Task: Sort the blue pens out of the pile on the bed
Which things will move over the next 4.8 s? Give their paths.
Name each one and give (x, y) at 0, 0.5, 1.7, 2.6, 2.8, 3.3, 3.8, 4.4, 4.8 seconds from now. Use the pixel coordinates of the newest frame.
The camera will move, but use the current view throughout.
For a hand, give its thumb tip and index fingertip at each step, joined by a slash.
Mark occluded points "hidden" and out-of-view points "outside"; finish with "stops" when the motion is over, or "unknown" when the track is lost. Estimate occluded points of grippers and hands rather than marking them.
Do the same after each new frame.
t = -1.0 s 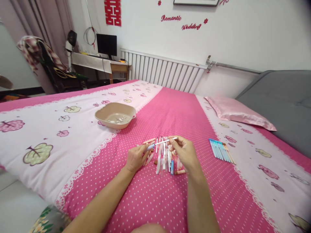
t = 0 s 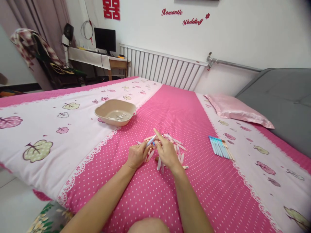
pale blue pen barrel: (150, 142) (144, 136) (146, 138) (147, 139) (150, 142) (154, 146) stops
white pen refill: (155, 137) (147, 130) (149, 131) (150, 132) (154, 135) (159, 141) (162, 142) hidden hidden
blue upper pen tube: (173, 164) (173, 164) (173, 164) (173, 165) (175, 162) (174, 138) (172, 138) (167, 139) (165, 139)
left hand: (150, 146)/(149, 144) (144, 142)/(144, 142) (146, 143)/(145, 149) (148, 144)/(145, 149) (150, 146)/(147, 150) (153, 151)/(150, 153) stops
right hand: (157, 141)/(154, 129) (158, 147)/(152, 142) (164, 143)/(160, 140) (173, 165)/(173, 161) (173, 161)/(173, 155) (173, 138)/(173, 134) (171, 138)/(171, 134) (165, 140)/(164, 136) (161, 142)/(160, 138)

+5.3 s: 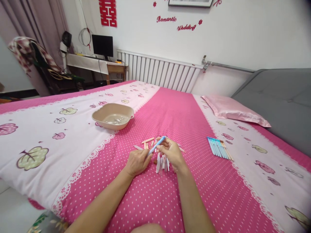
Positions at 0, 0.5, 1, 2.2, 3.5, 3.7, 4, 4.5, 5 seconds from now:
left hand: (151, 155)/(148, 157) (151, 155)/(148, 157) (151, 154)/(147, 156) (151, 154)/(148, 156) (150, 154)/(147, 156) (150, 154)/(148, 156) (150, 154)/(148, 156) (151, 154)/(146, 159) (150, 153)/(150, 151)
right hand: (156, 146)/(156, 140) (155, 145)/(156, 143) (155, 146)/(157, 139) (157, 145)/(156, 134) (153, 145)/(154, 138) (153, 146)/(153, 137) (153, 147)/(152, 138) (151, 146)/(152, 139) (154, 144)/(155, 135)

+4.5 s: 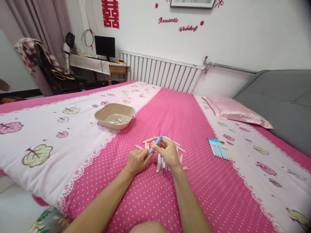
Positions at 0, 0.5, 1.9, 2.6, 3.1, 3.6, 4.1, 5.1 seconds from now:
pale blue pen barrel: (152, 150) (153, 148) (151, 148) (151, 147) (153, 148) (154, 147) (153, 149) (149, 143)
blue upper pen tube: (158, 141) (160, 138) (158, 140) (158, 139) (161, 143) (164, 142) (164, 144) (152, 135)
small blue pen end cap: hidden hidden (173, 155) (172, 151) (172, 138) (171, 139) (171, 140) (154, 129)
left hand: (152, 153)/(146, 158) (151, 152)/(151, 150) (151, 152)/(149, 152) (151, 152)/(149, 152) (151, 152)/(150, 150) (151, 152)/(150, 150) (151, 153)/(150, 151) (148, 150)/(147, 149)
right hand: (152, 146)/(153, 139) (155, 143)/(156, 134) (174, 146)/(171, 141) (170, 152)/(171, 150) (172, 140)/(170, 136) (173, 140)/(168, 135) (172, 141)/(167, 136) (152, 151)/(150, 143)

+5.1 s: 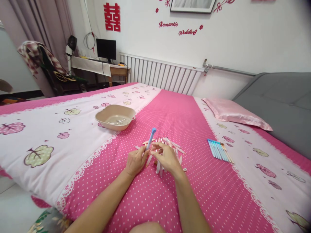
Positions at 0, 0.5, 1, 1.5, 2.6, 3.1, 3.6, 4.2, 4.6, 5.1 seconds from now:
pale blue pen barrel: (149, 144) (146, 143) (159, 136) (214, 139) (211, 147) (210, 146) (209, 146) (210, 146) (211, 149) (211, 149)
blue upper pen tube: (152, 136) (148, 133) (162, 124) (214, 129) (210, 139) (208, 141) (208, 140) (207, 141) (209, 143) (209, 143)
small blue pen end cap: (154, 130) (149, 126) (164, 117) (214, 122) (209, 134) (207, 137) (207, 137) (206, 137) (208, 139) (208, 139)
left hand: (148, 151)/(147, 150) (146, 150)/(146, 151) (146, 146)/(146, 143) (146, 146)/(146, 144) (147, 148)/(146, 146) (147, 148)/(146, 147) (147, 148)/(147, 148) (147, 148)/(147, 149) (145, 147)/(145, 147) (152, 152)/(146, 141)
right hand: (152, 152)/(150, 144) (145, 154)/(147, 150) (157, 143)/(159, 140) (214, 147)/(215, 146) (214, 153)/(214, 150) (212, 152)/(212, 150) (212, 152)/(212, 149) (212, 152)/(212, 150) (211, 152)/(213, 150) (182, 146)/(182, 145)

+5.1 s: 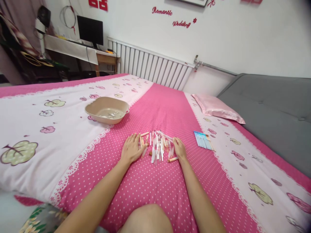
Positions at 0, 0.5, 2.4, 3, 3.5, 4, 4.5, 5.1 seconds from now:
left hand: (147, 145)/(140, 135) (150, 149)/(149, 138) unknown
right hand: (174, 138)/(173, 137) (165, 137)/(164, 136) (174, 134)/(170, 135) (163, 142)/(164, 137) (168, 140)/(167, 139) (165, 141)/(165, 140) (166, 141)/(167, 139) (171, 140)/(171, 139)

